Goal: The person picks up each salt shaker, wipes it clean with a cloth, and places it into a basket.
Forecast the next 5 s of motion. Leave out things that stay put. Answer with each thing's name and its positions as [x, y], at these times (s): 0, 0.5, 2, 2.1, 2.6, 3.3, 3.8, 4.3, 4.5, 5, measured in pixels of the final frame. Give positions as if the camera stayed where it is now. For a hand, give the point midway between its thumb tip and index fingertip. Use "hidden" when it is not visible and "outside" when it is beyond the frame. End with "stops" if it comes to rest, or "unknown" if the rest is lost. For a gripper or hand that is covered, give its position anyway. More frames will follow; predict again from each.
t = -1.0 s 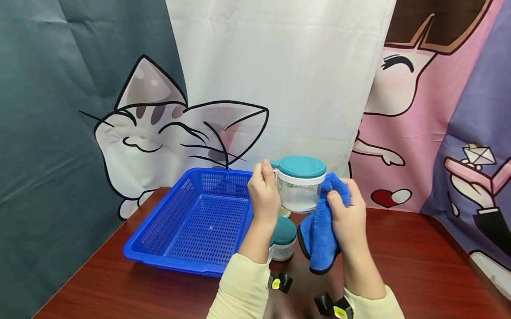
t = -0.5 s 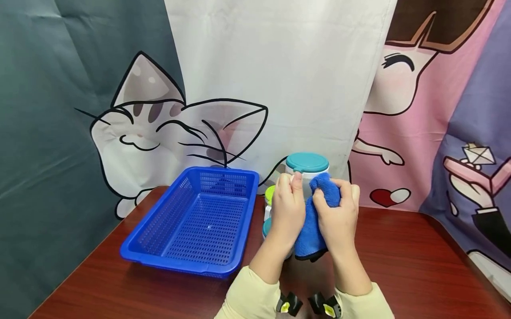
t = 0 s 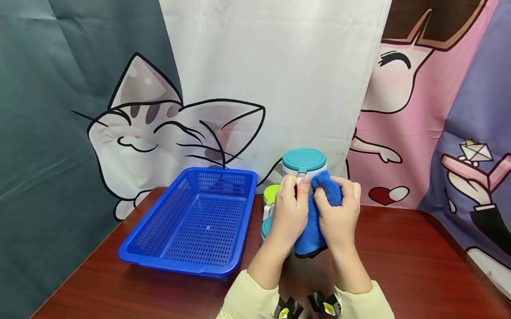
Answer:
clear salt shaker with teal lid: [304, 170] [299, 183] [300, 193] [299, 189] [292, 187] [292, 188] [297, 191] [288, 158] [266, 138] [202, 156]
blue cleaning cloth: [315, 217] [326, 218] [326, 189] [330, 187] [319, 184] [321, 190] [329, 189] [361, 187] [366, 192] [377, 209]
left hand: [304, 187] [282, 185] [283, 194] [282, 193] [277, 191] [278, 192] [281, 194] [270, 163] [249, 144] [193, 156]
right hand: [322, 183] [333, 181] [297, 161] [300, 159] [289, 159] [293, 160] [306, 158] [356, 143] [364, 151] [375, 168]

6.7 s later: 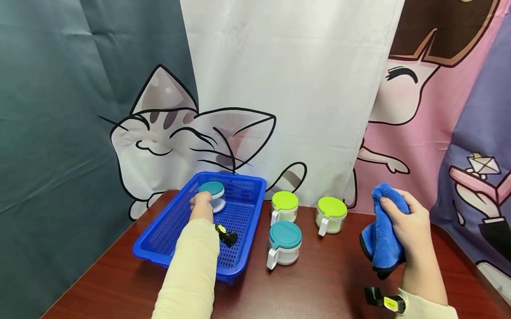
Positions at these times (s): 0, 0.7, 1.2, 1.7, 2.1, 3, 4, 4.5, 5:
clear salt shaker with teal lid: [285, 243] [285, 243] [285, 243] [288, 241] [294, 232] [312, 188] [320, 181] stops
blue cleaning cloth: [385, 230] [388, 232] [389, 231] [388, 230] [389, 230] [367, 228] [322, 231] [326, 229] [319, 231]
left hand: [199, 199] [231, 151] [283, 233] [276, 248] [281, 232] [289, 183] [316, 190] stops
right hand: [386, 194] [390, 196] [391, 196] [392, 196] [394, 196] [370, 192] [328, 199] [336, 197] [325, 200]

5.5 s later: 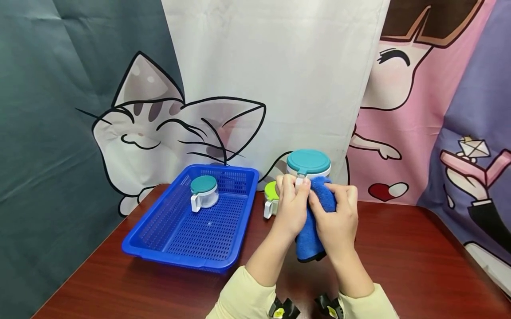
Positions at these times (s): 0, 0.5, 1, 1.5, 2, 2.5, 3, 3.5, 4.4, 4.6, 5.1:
clear salt shaker with teal lid: [308, 173] [308, 173] [304, 172] [306, 173] [306, 174] [304, 177] [306, 178] [308, 182] [307, 180] [307, 181] [306, 185]
blue cleaning cloth: [311, 221] [312, 222] [309, 226] [308, 224] [314, 223] [319, 224] [331, 225] [334, 226] [324, 227] [325, 227] [332, 230]
left hand: [306, 184] [307, 186] [303, 185] [305, 186] [301, 188] [291, 187] [288, 188] [284, 184] [277, 172] stops
right hand: [318, 191] [320, 188] [313, 191] [317, 190] [321, 188] [326, 185] [334, 183] [338, 183] stops

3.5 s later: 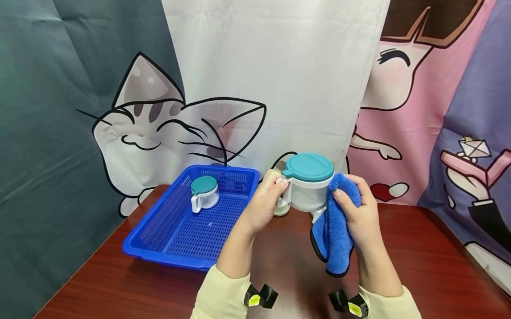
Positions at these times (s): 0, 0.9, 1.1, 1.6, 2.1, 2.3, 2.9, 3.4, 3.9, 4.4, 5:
clear salt shaker with teal lid: [308, 183] [308, 181] [308, 181] [307, 186] [303, 193] [313, 192] [322, 182] [303, 187] [304, 186] [290, 171] [289, 171]
blue cleaning cloth: [335, 227] [325, 227] [326, 228] [333, 230] [333, 232] [340, 225] [331, 219] [320, 223] [329, 214] [306, 202] [304, 203]
left hand: [285, 185] [278, 172] [277, 171] [276, 170] [275, 174] [286, 181] [298, 188] [281, 179] [275, 178] [269, 169] [266, 170]
right hand: [338, 183] [336, 185] [338, 185] [340, 185] [339, 187] [351, 183] [357, 188] [338, 183] [339, 168] [313, 172] [314, 170]

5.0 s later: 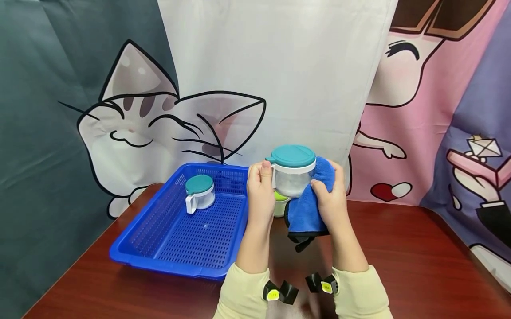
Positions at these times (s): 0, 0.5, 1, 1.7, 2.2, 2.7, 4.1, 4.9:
clear salt shaker with teal lid: [292, 171] [294, 171] [297, 182] [293, 177] [303, 185] [300, 181] [305, 192] [302, 205]
blue cleaning cloth: [308, 206] [305, 210] [321, 216] [310, 222] [323, 219] [320, 218] [335, 222] [341, 232]
left hand: [267, 170] [269, 168] [273, 169] [269, 168] [276, 169] [274, 169] [274, 173] [280, 173]
right hand: [319, 171] [321, 174] [327, 168] [322, 176] [331, 175] [328, 174] [332, 179] [325, 184]

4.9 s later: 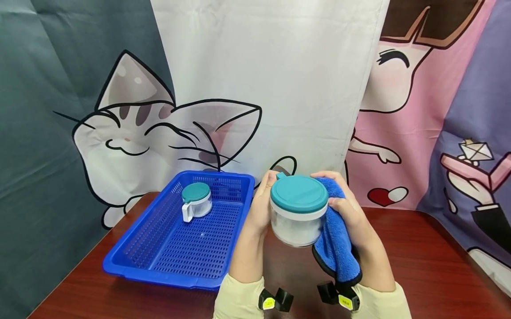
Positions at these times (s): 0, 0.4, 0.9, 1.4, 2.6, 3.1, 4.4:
clear salt shaker with teal lid: [299, 210] [298, 214] [300, 222] [306, 228] [310, 219] [308, 202] [322, 192]
blue cleaning cloth: [338, 237] [340, 240] [345, 243] [352, 246] [354, 241] [342, 230] [345, 214]
left hand: [276, 178] [281, 178] [288, 183] [295, 187] [292, 179] [277, 176] [293, 193]
right hand: [321, 189] [319, 192] [319, 193] [321, 196] [328, 191] [334, 186] [352, 174]

